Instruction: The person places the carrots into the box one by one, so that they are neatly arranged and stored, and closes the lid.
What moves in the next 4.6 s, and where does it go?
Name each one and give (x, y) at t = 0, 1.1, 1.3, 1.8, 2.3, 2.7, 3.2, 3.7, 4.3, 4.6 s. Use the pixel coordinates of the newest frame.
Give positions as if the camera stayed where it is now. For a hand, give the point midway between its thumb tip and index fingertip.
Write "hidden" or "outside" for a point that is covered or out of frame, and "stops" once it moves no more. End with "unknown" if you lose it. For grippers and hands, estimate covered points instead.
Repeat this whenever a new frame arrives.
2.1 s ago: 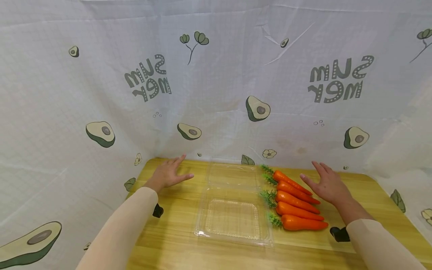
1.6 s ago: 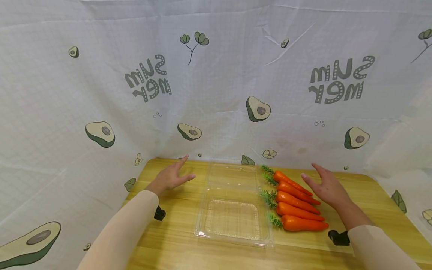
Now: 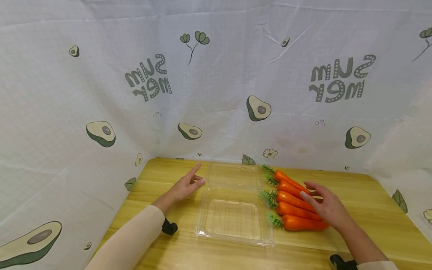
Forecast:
orange carrot with green leaves: (301, 224) (301, 224) (299, 223) (299, 225) (299, 225) (299, 224) (305, 219) (295, 212) (280, 209) (274, 208)
left hand: (211, 173) (215, 182) (215, 182) (216, 184) stops
right hand: (312, 190) (302, 222) (302, 224) (302, 228) (303, 228) (304, 228) (313, 221) (303, 215) (288, 213) (282, 212)

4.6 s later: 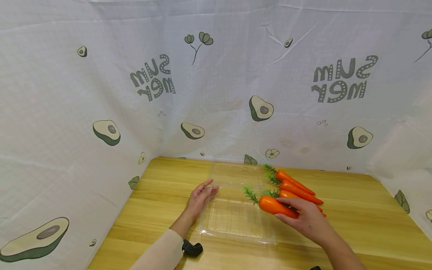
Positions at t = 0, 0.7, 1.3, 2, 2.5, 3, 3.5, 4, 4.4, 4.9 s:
orange carrot with green leaves: (276, 207) (261, 208) (245, 214) (236, 224) (236, 229) stops
right hand: (284, 211) (268, 212) (251, 217) (240, 227) (242, 228) (246, 220) (277, 201) (298, 202) (305, 207) (307, 212)

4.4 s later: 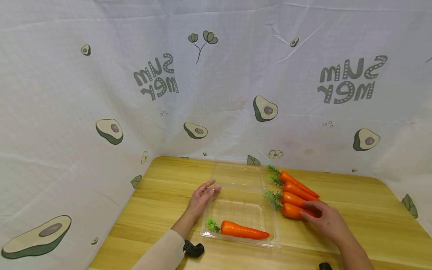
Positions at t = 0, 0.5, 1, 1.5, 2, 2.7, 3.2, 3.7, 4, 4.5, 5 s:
orange carrot with green leaves: (299, 212) (300, 215) (304, 211) (301, 205) (283, 206) (261, 205) (250, 208) (244, 211) (242, 212) (239, 217) (240, 218)
right hand: (309, 210) (310, 216) (315, 212) (314, 207) (293, 208) (270, 209) (260, 211) (253, 215) (250, 217) (248, 221) (248, 220)

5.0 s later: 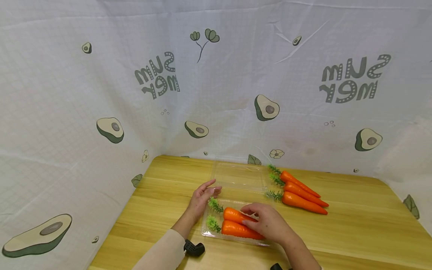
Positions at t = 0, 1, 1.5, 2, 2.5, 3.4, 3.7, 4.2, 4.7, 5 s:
orange carrot with green leaves: (302, 202) (299, 201) (298, 201) (300, 200) (301, 192) (280, 192) (273, 193) (261, 196) (249, 201) (246, 202)
right hand: (249, 220) (305, 197) (305, 202) (308, 200) (311, 193) (289, 195) (283, 197) (271, 201) (260, 206) (256, 208)

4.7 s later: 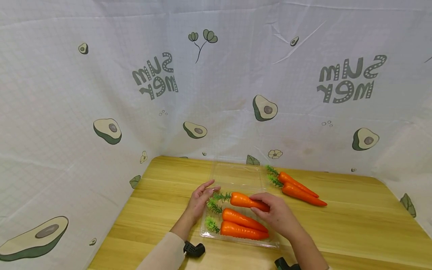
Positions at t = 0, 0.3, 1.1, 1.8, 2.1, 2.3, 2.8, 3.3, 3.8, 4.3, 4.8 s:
orange carrot with green leaves: (248, 202) (245, 202) (240, 205) stops
orange carrot with green leaves: (302, 195) (302, 195) (302, 195) (302, 195) (302, 195) (302, 195) (302, 195) (297, 190) (298, 191) (297, 191) (294, 184)
right hand: (259, 207) (255, 208) (252, 211) (259, 202) (273, 193) (281, 189) (300, 186) (311, 189) (311, 195) (311, 196) (309, 191)

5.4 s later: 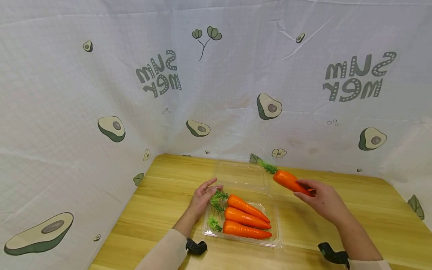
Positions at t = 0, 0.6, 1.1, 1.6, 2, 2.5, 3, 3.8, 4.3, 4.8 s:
orange carrot with green leaves: (292, 183) (281, 186) (268, 195) (257, 204) (250, 210) (243, 218) stops
right hand: (304, 190) (294, 194) (283, 202) (272, 212) (264, 217) (256, 224) (255, 223) (260, 216) (279, 196) (291, 188)

